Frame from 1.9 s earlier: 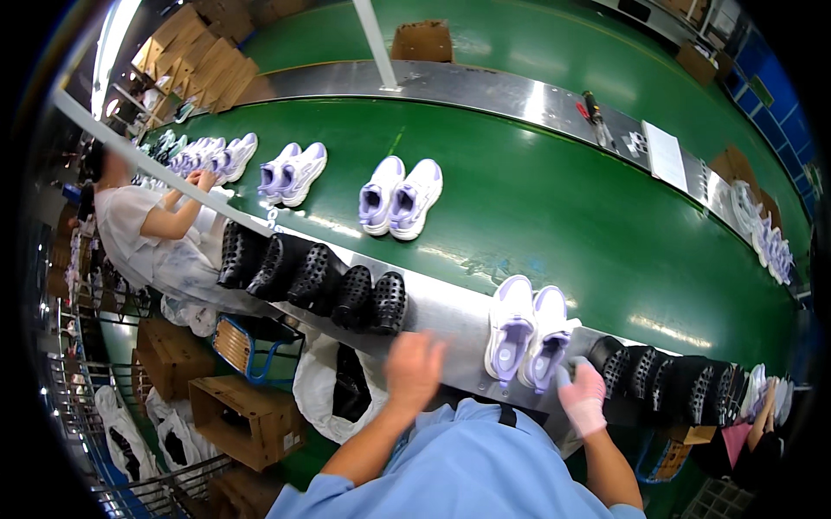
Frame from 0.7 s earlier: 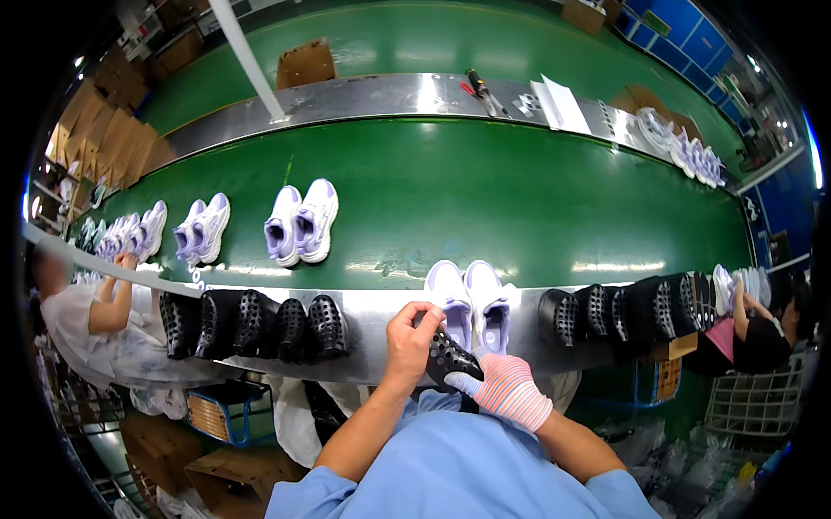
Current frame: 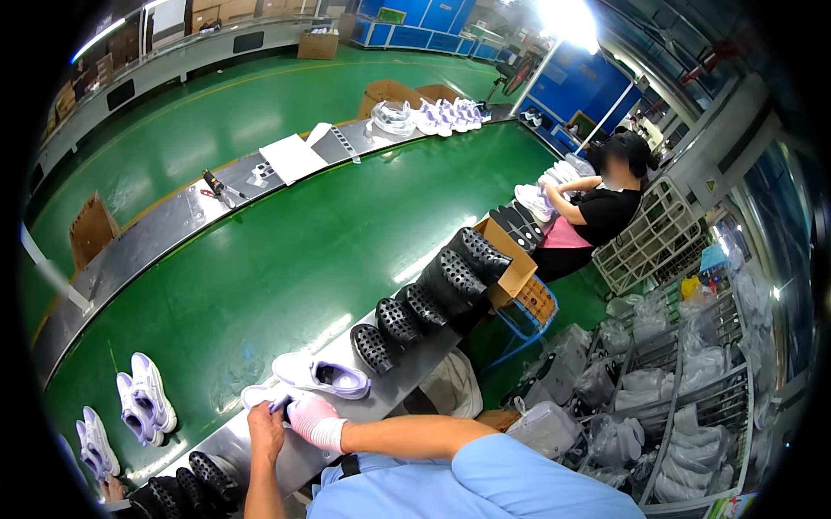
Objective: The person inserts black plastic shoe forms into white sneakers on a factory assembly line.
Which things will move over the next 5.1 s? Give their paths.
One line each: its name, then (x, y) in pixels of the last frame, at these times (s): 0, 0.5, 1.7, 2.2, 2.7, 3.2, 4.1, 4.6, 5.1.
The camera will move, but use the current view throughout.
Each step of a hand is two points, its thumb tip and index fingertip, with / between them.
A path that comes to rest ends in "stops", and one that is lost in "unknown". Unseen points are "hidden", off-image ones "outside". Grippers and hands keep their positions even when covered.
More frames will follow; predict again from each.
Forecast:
white and lavender sneaker: (264, 398) (279, 414) (277, 426) (260, 418) (265, 425) (276, 444) (282, 472) (275, 431) (264, 426)
left hand: (278, 412)/(277, 408) (291, 435)/(258, 414) (281, 436)/(267, 423) (280, 437)/(268, 422) (291, 454)/(273, 440) (284, 482)/(260, 462) (277, 480)/(268, 452) (292, 467)/(286, 463) (275, 446)/(271, 439)
right hand: (299, 414)/(303, 416) (309, 429)/(312, 416) (291, 428)/(272, 432) (277, 403)/(273, 402) (279, 415)/(276, 412) (304, 463)/(294, 455) (298, 473)/(307, 459) (298, 440)/(305, 427) (292, 446)/(308, 441)

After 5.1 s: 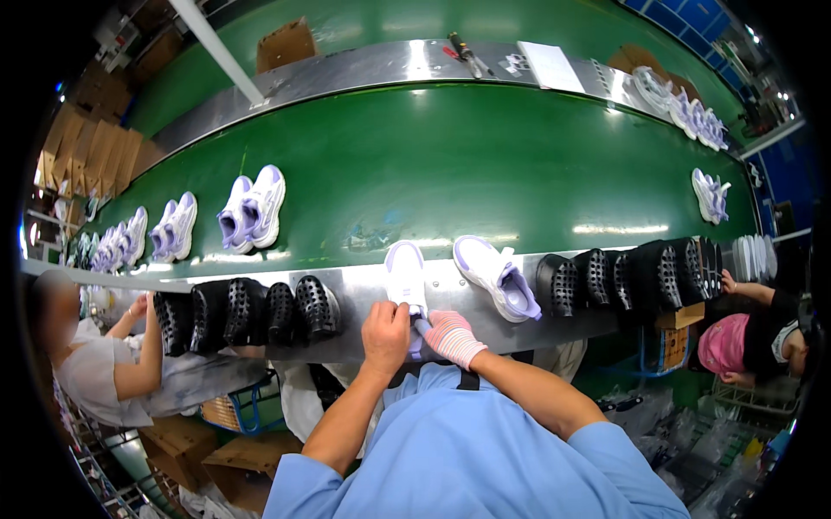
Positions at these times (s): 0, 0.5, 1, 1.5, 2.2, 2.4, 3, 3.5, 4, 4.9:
white and lavender sneaker: (496, 276) (489, 270) (482, 276) (471, 282) (475, 288) (475, 289) (469, 290) (471, 289) (471, 285) (452, 288)
left hand: (405, 316)/(406, 308) (473, 318)/(460, 300) (457, 299)/(449, 295) (472, 308)/(456, 314) (457, 306)/(448, 315) (456, 305)/(450, 316) (450, 305)/(445, 317) (455, 305)/(449, 317) (459, 307)/(451, 318) (420, 348)/(424, 337)
right hand: (417, 324)/(432, 328) (503, 300)/(522, 272) (476, 312)/(469, 294) (456, 322)/(463, 325) (480, 275)/(477, 291) (461, 263)/(462, 279) (470, 299)/(474, 307) (469, 305)/(473, 304) (465, 311)/(470, 307) (460, 318)/(474, 318)

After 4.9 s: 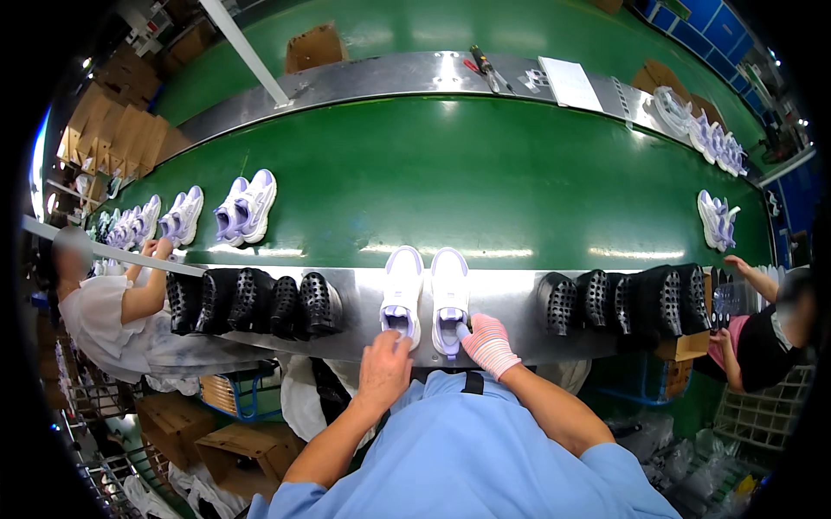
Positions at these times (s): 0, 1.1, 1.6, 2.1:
white and lavender sneaker: (401, 296) (335, 196) (334, 204) (334, 204)
white and lavender sneaker: (449, 298) (373, 200) stops
left hand: (411, 354)/(416, 344) (345, 237)/(347, 219) (474, 326)/(470, 316) (462, 330)/(465, 329)
right hand: (457, 330)/(472, 331) (515, 360)/(519, 358) (464, 321)/(467, 318) (458, 333)/(461, 331)

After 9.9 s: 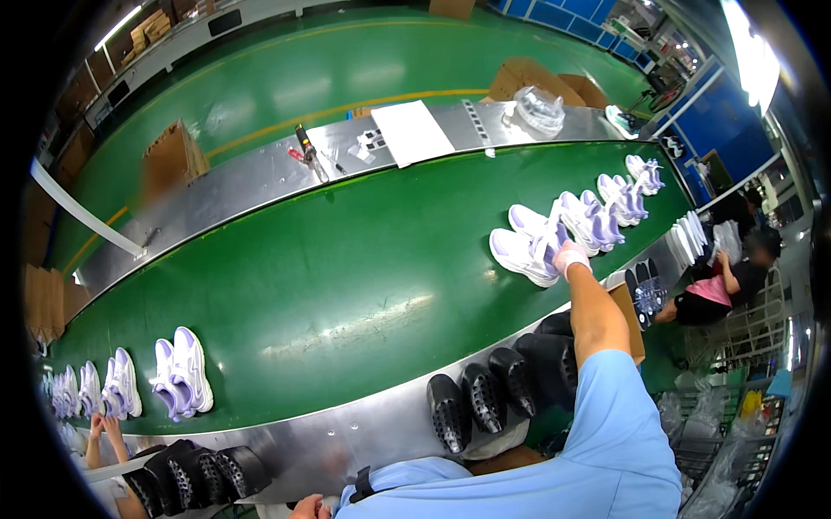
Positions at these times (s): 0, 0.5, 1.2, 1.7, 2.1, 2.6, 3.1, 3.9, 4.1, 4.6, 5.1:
white and lavender sneaker: (523, 257) (470, 246) (310, 455) (305, 468) (310, 463) (303, 457) (322, 457) (285, 487) (281, 488) (274, 483) (300, 453)
white and lavender sneaker: (538, 230) (503, 248) (334, 433) (353, 414) stops
black perforated shoe form: hidden hidden (193, 470) (193, 470) (193, 470) (193, 470) (193, 470) (193, 470) (175, 474) (307, 506) (349, 481)
left hand: (327, 508)/(319, 496) (343, 488)/(336, 477) (312, 448)/(304, 439) (311, 456)/(306, 448) (311, 456)/(306, 444) (311, 456)/(306, 446) (310, 440)/(318, 444) (196, 504)/(179, 503) (193, 510)/(175, 510) (265, 502)/(258, 484) (308, 456)/(294, 444)
right hand: (560, 256)/(563, 254) (497, 240)/(503, 240) (336, 442)/(357, 424) (315, 456)/(309, 443) (326, 452)/(306, 434) (324, 445)/(318, 433) (325, 428)/(336, 428) (309, 479)/(303, 464) (298, 486)/(294, 470) outside/(301, 513) (361, 502)/(383, 488)

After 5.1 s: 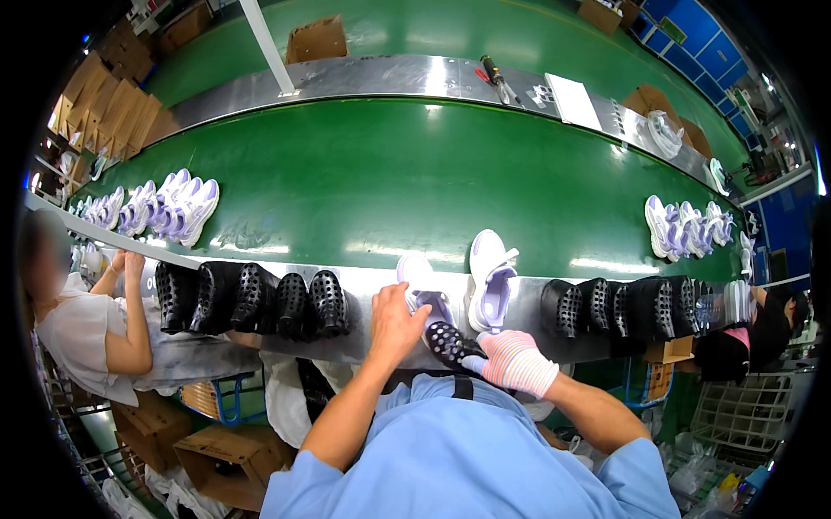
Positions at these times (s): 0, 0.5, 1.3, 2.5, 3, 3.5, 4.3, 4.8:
white and lavender sneaker: (490, 280) (490, 280) (490, 280) (490, 280) (490, 280) (497, 293) (485, 293) (501, 293)
black perforated shoe form: (451, 345) (439, 310) (420, 305) (429, 299) (429, 299) (429, 299) (429, 299) hidden
black perforated shoe form: (599, 306) (599, 306) (599, 306) (631, 311) (533, 335) (513, 321) (492, 306) hidden
left hand: (424, 304)/(412, 289) (429, 301)/(423, 289) (416, 315)/(395, 281) (546, 350)/(542, 294) (533, 314)/(524, 295) (506, 286)/(501, 280) (483, 312)/(475, 273) (416, 331)/(404, 313)
right hand: (467, 363)/(490, 356) (447, 326)/(451, 319) (432, 313)/(441, 310) (621, 347)/(637, 337) (527, 355)/(522, 359) (506, 311)/(509, 315) (494, 315)/(504, 311) (485, 326)/(499, 316)

